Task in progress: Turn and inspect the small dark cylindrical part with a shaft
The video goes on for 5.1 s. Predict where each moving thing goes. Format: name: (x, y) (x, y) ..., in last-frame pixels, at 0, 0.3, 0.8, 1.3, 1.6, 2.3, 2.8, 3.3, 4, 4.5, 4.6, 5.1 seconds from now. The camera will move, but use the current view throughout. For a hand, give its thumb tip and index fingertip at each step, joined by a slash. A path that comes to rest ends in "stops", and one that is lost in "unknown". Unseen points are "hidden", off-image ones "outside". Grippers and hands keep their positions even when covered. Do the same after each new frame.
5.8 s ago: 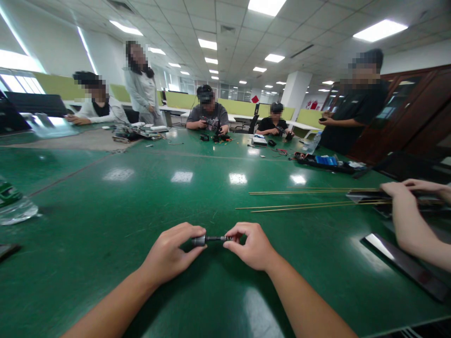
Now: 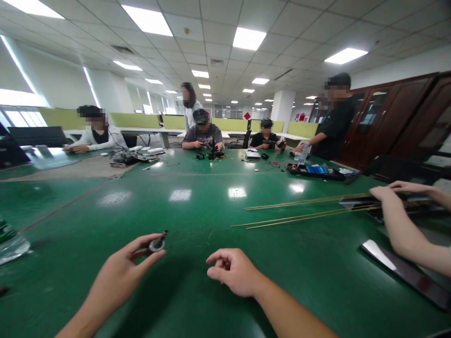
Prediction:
small dark cylindrical part with shaft: hidden (201, 254) (204, 269) (203, 270) (204, 269) (205, 268) (204, 267) stops
right hand: (208, 273)/(207, 264) (211, 276)/(211, 245) (210, 277)/(209, 266) (208, 274)/(209, 270) (209, 273)/(209, 270) (209, 272)/(209, 269) stops

